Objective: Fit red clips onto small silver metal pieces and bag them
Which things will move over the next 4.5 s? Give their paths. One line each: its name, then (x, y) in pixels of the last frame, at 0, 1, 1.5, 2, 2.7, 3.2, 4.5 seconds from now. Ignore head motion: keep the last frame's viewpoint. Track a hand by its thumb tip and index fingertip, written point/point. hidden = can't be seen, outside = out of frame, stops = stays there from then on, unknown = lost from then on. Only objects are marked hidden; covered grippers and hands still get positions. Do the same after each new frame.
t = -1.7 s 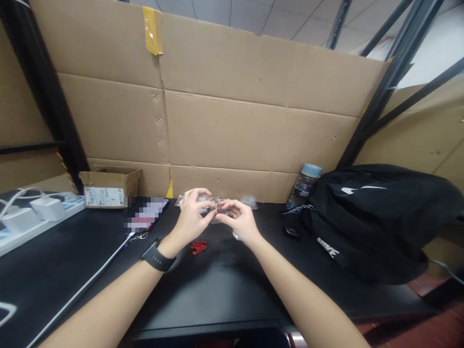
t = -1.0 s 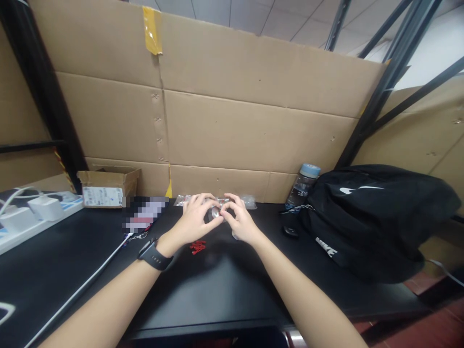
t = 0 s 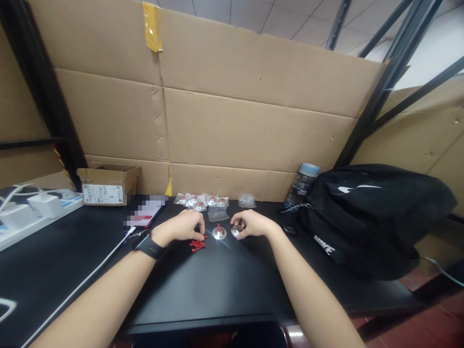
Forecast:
round silver metal piece: (237, 231) (224, 209) (218, 205) (217, 206) (217, 210) (213, 223) hidden
left hand: (203, 237)/(202, 235) (215, 212)/(214, 214) (215, 206)/(217, 207) (213, 206)/(215, 208) (217, 206)/(219, 207) (215, 218)/(214, 219) (216, 209)/(215, 210)
right hand: (238, 241)/(231, 226) (224, 221)/(223, 206) (217, 217)/(221, 199) (216, 216)/(222, 206) (221, 215)/(220, 217) (231, 208)/(231, 211) (220, 208)/(220, 202)

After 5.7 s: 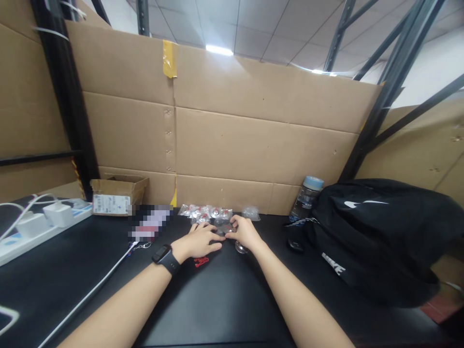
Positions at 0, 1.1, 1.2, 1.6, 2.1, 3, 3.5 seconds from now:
left hand: (222, 246)/(226, 240) (219, 245)/(224, 241) (219, 245)/(224, 241) (219, 246)/(224, 242) (221, 243)/(223, 244) (218, 235)/(218, 235) (214, 231)/(217, 227)
right hand: (226, 238)/(230, 224) (231, 235)/(227, 235) (231, 236)/(227, 237) (228, 238)/(224, 237) (227, 233)/(224, 232) (230, 237)/(230, 234) (230, 232)/(226, 227)

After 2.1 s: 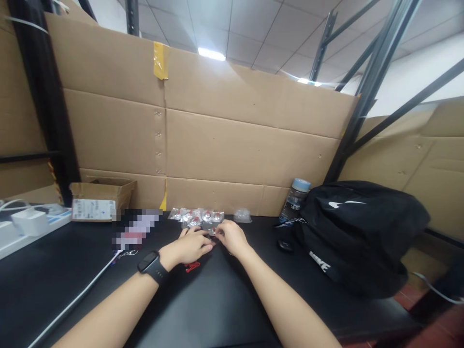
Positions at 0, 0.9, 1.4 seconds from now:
left hand: (212, 246)/(215, 247) (210, 238)/(209, 238) (206, 234)/(208, 230)

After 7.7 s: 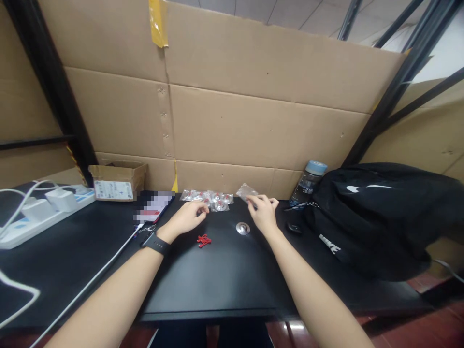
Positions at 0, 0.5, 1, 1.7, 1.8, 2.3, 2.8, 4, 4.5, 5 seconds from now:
round silver metal piece: (243, 228) (242, 228) (242, 227) (242, 222) (238, 220) (231, 213) (227, 214) (230, 217) (229, 219) (232, 233)
small clear plastic bag: (246, 192) (228, 219) stops
small red clip: hidden hidden hidden (214, 234) (217, 218) (223, 215) (223, 214) (228, 217) (228, 224) (233, 230)
left hand: (205, 214)/(209, 214) (204, 228)/(204, 230) (207, 241)/(208, 240) (214, 232)/(213, 234) (217, 222)/(216, 224) (226, 216)/(225, 213) (225, 214)/(226, 215) (228, 217)/(229, 218) (233, 223)/(232, 218) (215, 228)/(219, 220)
right hand: (250, 203)/(246, 200) (243, 236)/(240, 223) (245, 235)/(241, 222) (246, 231)/(241, 213) (241, 230)/(237, 210) (232, 224)/(234, 205) (227, 225)/(230, 208) (233, 218)/(230, 220) (234, 223)/(232, 225) (236, 226)/(235, 228)

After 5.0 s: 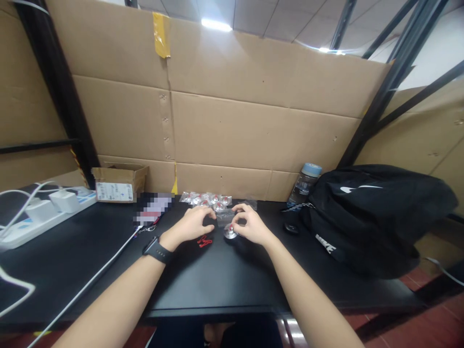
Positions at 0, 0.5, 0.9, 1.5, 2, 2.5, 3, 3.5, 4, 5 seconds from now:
round silver metal piece: (241, 229) (241, 229) (241, 229) (227, 212) (224, 210) (224, 212) (225, 211) (224, 218) hidden hidden
small red clip: hidden hidden (216, 231) (221, 210) (221, 209) (222, 212) (224, 213) hidden hidden hidden
left hand: (214, 228)/(217, 220) (211, 245)/(210, 245) (217, 231)/(215, 233) (222, 213)/(222, 211) (224, 211)/(225, 212) (223, 212)/(224, 213) (224, 213)/(224, 214) (221, 208)/(224, 210) (219, 217)/(221, 217) (225, 217)/(224, 218)
right hand: (233, 226)/(233, 228) (234, 236)/(235, 232) (244, 237)/(242, 227) (229, 222)/(229, 206) (223, 221)/(227, 206) (225, 219)/(228, 210) (230, 215)/(228, 214) (231, 216)/(229, 217) (227, 229)/(228, 223) (228, 217)/(229, 216)

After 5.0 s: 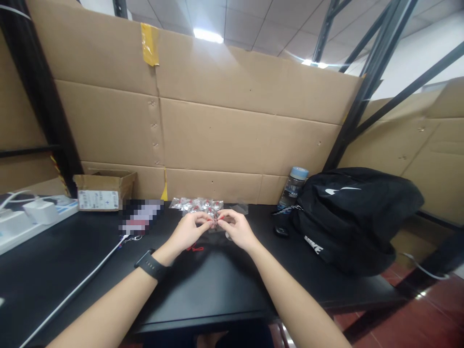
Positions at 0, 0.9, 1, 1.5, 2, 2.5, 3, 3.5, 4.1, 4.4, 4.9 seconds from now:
round silver metal piece: hidden (227, 229) (230, 229) (222, 233) (220, 233) (220, 233) (217, 232) hidden hidden hidden hidden
left hand: (214, 223)/(214, 224) (211, 239)/(216, 229) (209, 238)/(213, 232) (202, 241)/(216, 240) (205, 244)/(217, 242) (205, 246)/(218, 244) (206, 247)/(220, 245) (203, 243)/(217, 244) (207, 227)/(207, 229) (208, 226)/(204, 231) (205, 228)/(208, 225)
right hand: (218, 222)/(219, 221) (225, 241)/(220, 226) (229, 240)/(224, 226) (222, 241)/(225, 234) (218, 240)/(220, 234) (216, 243)/(221, 233) (220, 236)/(219, 233) (219, 228)/(218, 219) (223, 227)/(223, 227) (224, 225)/(225, 226) (220, 232)/(213, 227)

